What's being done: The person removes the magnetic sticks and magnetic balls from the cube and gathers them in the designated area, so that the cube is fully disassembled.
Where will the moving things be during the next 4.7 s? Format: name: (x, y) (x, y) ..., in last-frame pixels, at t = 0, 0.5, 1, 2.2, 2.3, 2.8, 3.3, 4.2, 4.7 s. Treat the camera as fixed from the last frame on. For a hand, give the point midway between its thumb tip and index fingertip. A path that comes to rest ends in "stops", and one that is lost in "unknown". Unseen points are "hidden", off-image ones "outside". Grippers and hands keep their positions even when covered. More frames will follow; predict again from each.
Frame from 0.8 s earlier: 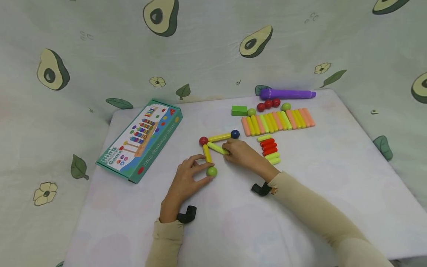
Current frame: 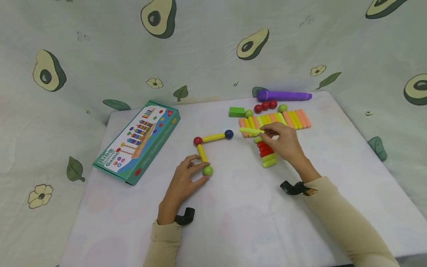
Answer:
long lime magnetic stick: (252, 131) (308, 108) (309, 115) (310, 118) stops
dark blue magnetic ball: (229, 134) (229, 134) (229, 134) (230, 134) (229, 134) (236, 133) (276, 102) (282, 102) (281, 102)
right hand: (263, 133) (320, 111) (319, 120) (227, 135) (226, 136) (230, 136) (275, 103) (288, 99) (284, 96)

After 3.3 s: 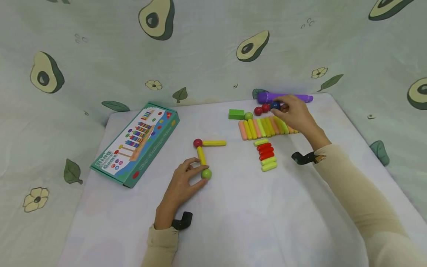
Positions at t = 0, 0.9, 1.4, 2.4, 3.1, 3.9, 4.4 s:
yellow magnetic stick: (214, 143) (214, 143) (214, 143) (211, 146) (234, 130) stops
green magnetic ball: (206, 174) (206, 173) (206, 173) (206, 176) (206, 173) (205, 174) (213, 167)
red magnetic ball: (197, 143) (197, 143) (197, 143) (197, 143) (197, 143) (197, 143) (183, 153)
left hand: (208, 176) (208, 177) (208, 176) (209, 178) (208, 176) (208, 175) (200, 166)
right hand: (275, 106) (288, 101) (284, 98) (215, 147) (235, 129) (226, 143) (213, 170)

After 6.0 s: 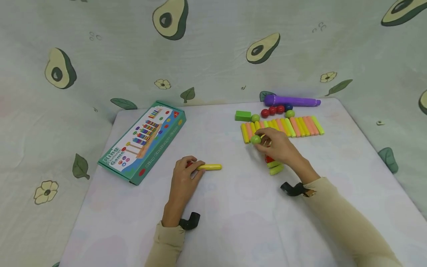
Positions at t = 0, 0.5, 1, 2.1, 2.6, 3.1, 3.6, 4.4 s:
green magnetic ball: (256, 140) (263, 112) (257, 108) stops
yellow magnetic stick: (210, 167) (210, 167) (209, 167) (217, 167) (227, 151) (239, 133) stops
red magnetic ball: (190, 164) (190, 164) (190, 165) (201, 166) (201, 166) (201, 166) (204, 167) (217, 166)
left hand: (205, 169) (205, 169) (205, 169) (204, 167) (204, 167) (204, 167) (207, 168) (214, 171)
right hand: (258, 141) (266, 112) (259, 105) (226, 170) (234, 155) (241, 140) (224, 159) (219, 168)

